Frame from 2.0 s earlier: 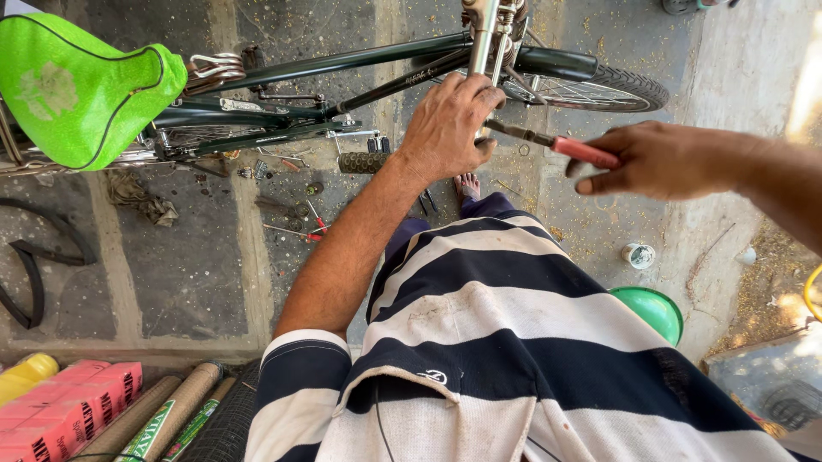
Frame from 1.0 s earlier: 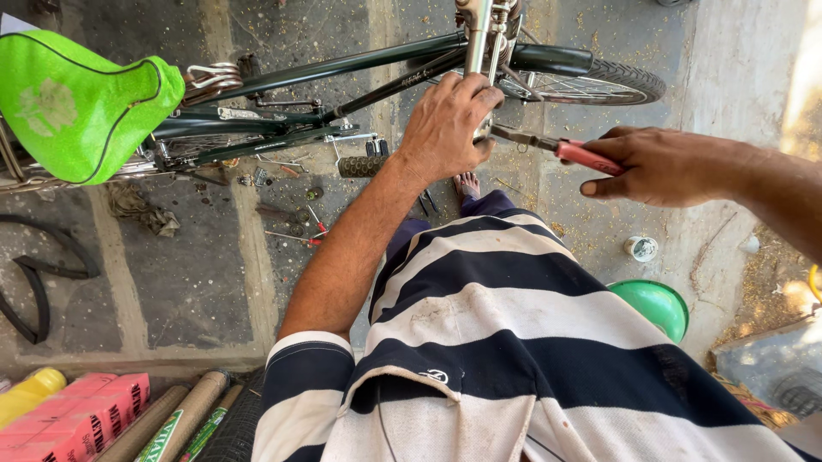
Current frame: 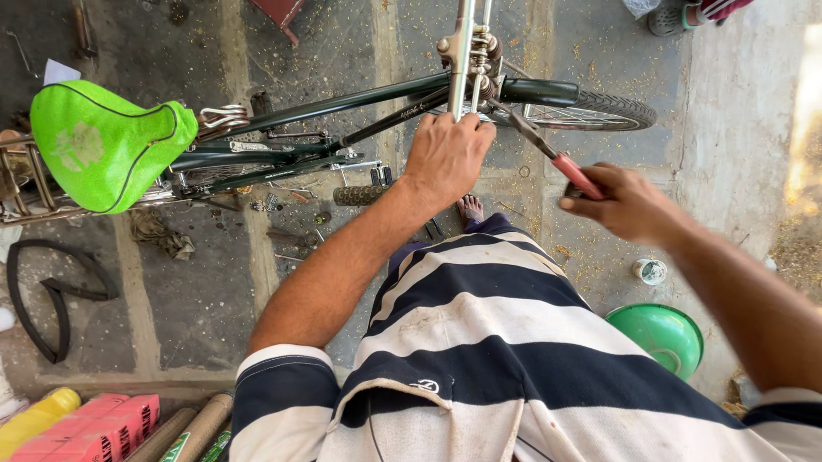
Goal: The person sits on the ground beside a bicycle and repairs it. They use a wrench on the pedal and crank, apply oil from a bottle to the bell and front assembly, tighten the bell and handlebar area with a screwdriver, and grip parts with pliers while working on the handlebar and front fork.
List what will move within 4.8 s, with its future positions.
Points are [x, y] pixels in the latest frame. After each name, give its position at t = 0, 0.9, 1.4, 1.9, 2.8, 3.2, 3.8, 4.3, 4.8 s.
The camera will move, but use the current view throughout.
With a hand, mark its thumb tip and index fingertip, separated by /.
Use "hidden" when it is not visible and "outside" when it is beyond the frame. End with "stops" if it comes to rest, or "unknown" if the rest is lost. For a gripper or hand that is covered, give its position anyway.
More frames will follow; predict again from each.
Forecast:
red-handled pliers: [557, 159] [487, 115] [513, 94] [470, 140] [353, 260] [353, 260] [348, 255] [320, 309] [306, 307]
chrome bell dome: hidden hidden [470, 140] [413, 213] [375, 286] [377, 285] [373, 280] [342, 317] [319, 313]
left hand: [477, 141]/[478, 135] [475, 144]/[473, 123] [475, 124]/[463, 115] [373, 194]/[386, 192] [337, 279]/[342, 270] [340, 279]/[345, 271] [333, 273]/[338, 265] [303, 315]/[311, 308] [287, 317]/[296, 302]
right hand: [565, 204]/[572, 185] [453, 178]/[463, 136] [470, 183]/[483, 109] [490, 210]/[480, 172] [444, 156]/[430, 160] [443, 156]/[435, 151] [445, 135]/[448, 131] [536, 87]/[541, 83] [455, 232]/[454, 220]

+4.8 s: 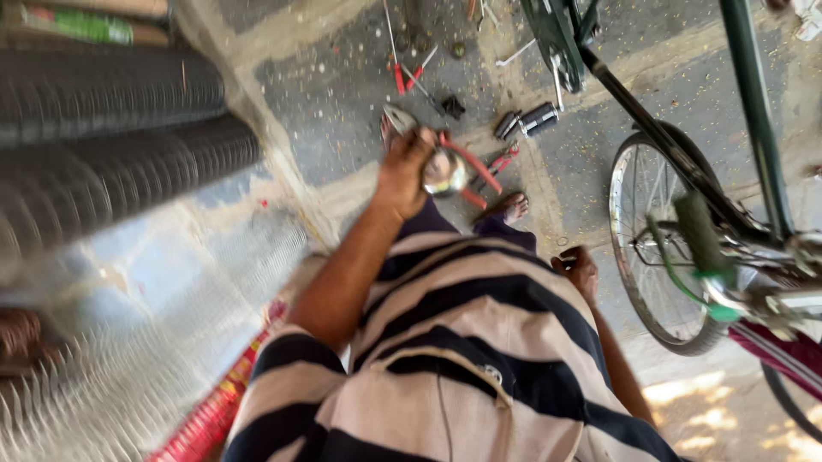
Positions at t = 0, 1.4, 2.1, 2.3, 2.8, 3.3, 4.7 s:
red-handled pliers: [443, 151] [422, 168] [371, 193] [388, 222] [423, 198] [406, 216] [409, 213]
chrome bell dome: [443, 171] [430, 177] [380, 195] [392, 220] [429, 205] [411, 220] [414, 221]
brown oil bottle with green cap: hidden [493, 157] [707, 365] outside outside outside outside
left hand: [424, 133]/[439, 132] [441, 147]/[435, 154] [408, 164]/[393, 164] [418, 187]/[404, 187] [454, 170]/[442, 170] [435, 187]/[421, 188] [436, 189]/[425, 190]
right hand: [551, 255]/[563, 248] [480, 161]/[491, 147] [682, 389]/[741, 374] [821, 461]/outside [814, 430]/outside [812, 430]/outside [806, 415]/outside

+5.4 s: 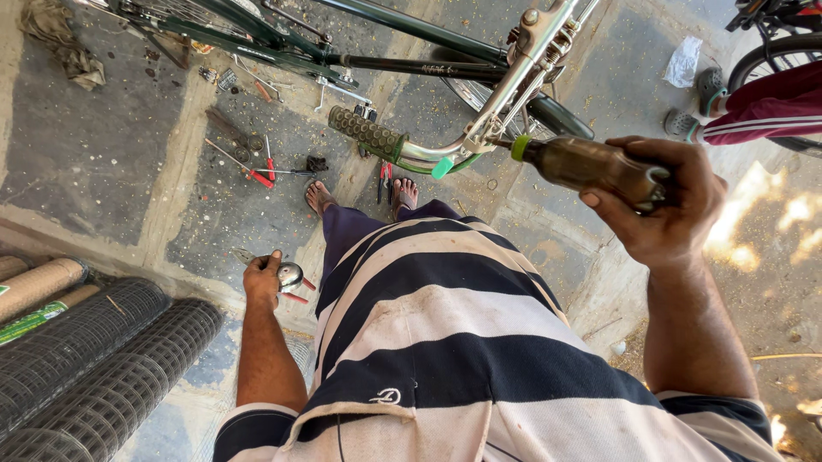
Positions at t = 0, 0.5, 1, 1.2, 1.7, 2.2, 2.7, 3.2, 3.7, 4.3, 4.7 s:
red-handled pliers: [277, 272] [281, 274] [283, 277] [282, 276] [277, 274] [276, 274] [275, 271] [268, 266] [274, 278] [223, 214] [166, 256]
chrome bell dome: [289, 276] [294, 276] [295, 279] [295, 278] [289, 276] [289, 277] [288, 273] [281, 270] [279, 272] [233, 220] [172, 260]
brown oil bottle with green cap: [593, 168] [584, 155] [569, 117] [567, 110] [577, 117] [602, 137] [598, 145] [574, 169] [586, 140] [465, 110] [227, 182]
left hand: [280, 242]/[279, 250] [284, 244]/[283, 251] [284, 246]/[284, 254] [283, 246]/[283, 253] [279, 244]/[278, 251] [278, 245]/[277, 252] [278, 241]/[277, 249] [273, 236]/[272, 243] [271, 237]/[266, 243] [185, 211]/[200, 196] [124, 249]/[141, 238]
right hand: [587, 186]/[638, 145] [581, 167]/[620, 124] [554, 142]/[591, 82] [552, 139]/[588, 74] [552, 139]/[591, 80] [591, 150]/[629, 97] [592, 158]/[636, 114] [577, 182]/[617, 151] [578, 161]/[622, 138] [467, 169]/[452, 103] [232, 218]/[208, 157]

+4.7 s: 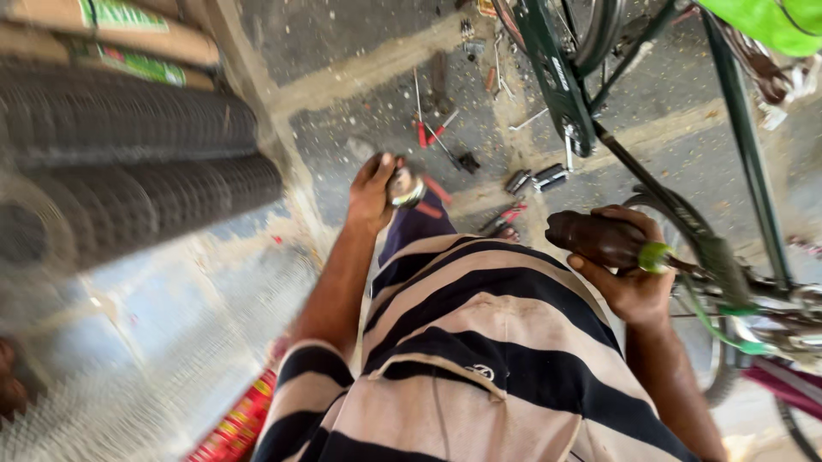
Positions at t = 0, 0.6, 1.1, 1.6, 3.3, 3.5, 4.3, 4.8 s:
red-handled pliers: [405, 182] [266, 94] [183, 8] outside outside outside outside outside
chrome bell dome: [406, 189] [279, 111] [202, 24] outside outside outside outside outside
brown oil bottle with green cap: [604, 240] [481, 49] outside outside outside hidden hidden hidden
left hand: [388, 152]/[399, 152] [254, 72]/[267, 76] outside outside outside outside outside outside
right hand: [571, 258]/[609, 211] [457, 74]/[484, 16] outside outside outside outside outside outside

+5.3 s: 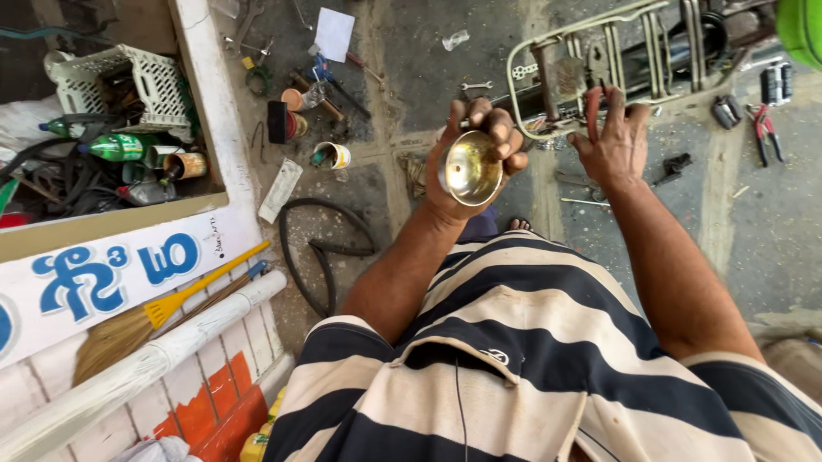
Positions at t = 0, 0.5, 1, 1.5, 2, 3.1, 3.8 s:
chrome bell dome: [471, 168] [534, 121] [646, 208] outside outside outside outside
left hand: [452, 105]/[472, 129] [520, 65]/[542, 83] [680, 164]/[675, 179] outside outside outside outside
right hand: [566, 142]/[605, 90] [524, 183]/[548, 127] [692, 198]/[716, 178] outside outside outside outside

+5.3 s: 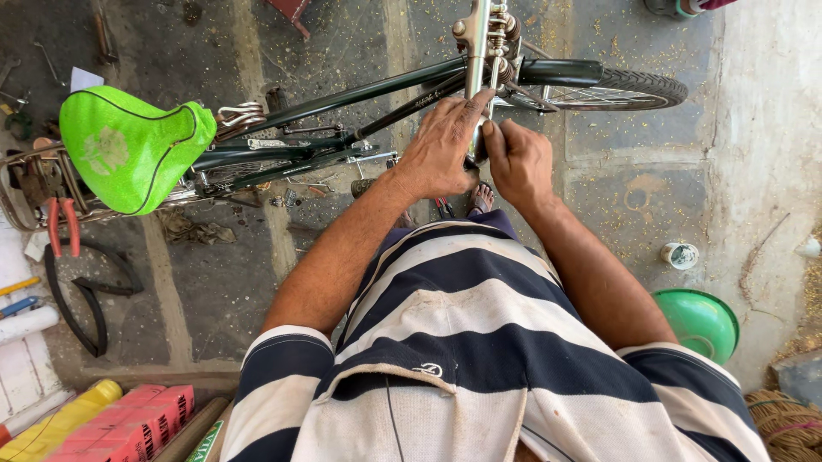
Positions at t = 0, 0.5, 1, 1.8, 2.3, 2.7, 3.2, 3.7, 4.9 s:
red-handled pliers: [59, 205] [59, 205] [59, 205] [59, 205] [59, 205] [59, 205] [74, 203] [311, 152] [564, 150]
chrome bell dome: [478, 141] [482, 142] [483, 141] [507, 111] [458, 136] stops
left hand: [466, 174]/[488, 87] [469, 179]/[490, 92] [473, 176]/[492, 94] [516, 144]/[525, 54] [443, 124]/[405, 64] [101, 217]/[45, 235] [103, 221]/[65, 227] [307, 211]/[293, 183] [487, 160]/[499, 114]
right hand: [489, 127]/[503, 148] [486, 139]/[499, 144] [494, 141]/[503, 156] [522, 118]/[535, 118] [542, 131]/[552, 139] [529, 225]/[537, 225] [491, 249]/[491, 240] [310, 238]/[305, 177] [563, 178]/[574, 150]

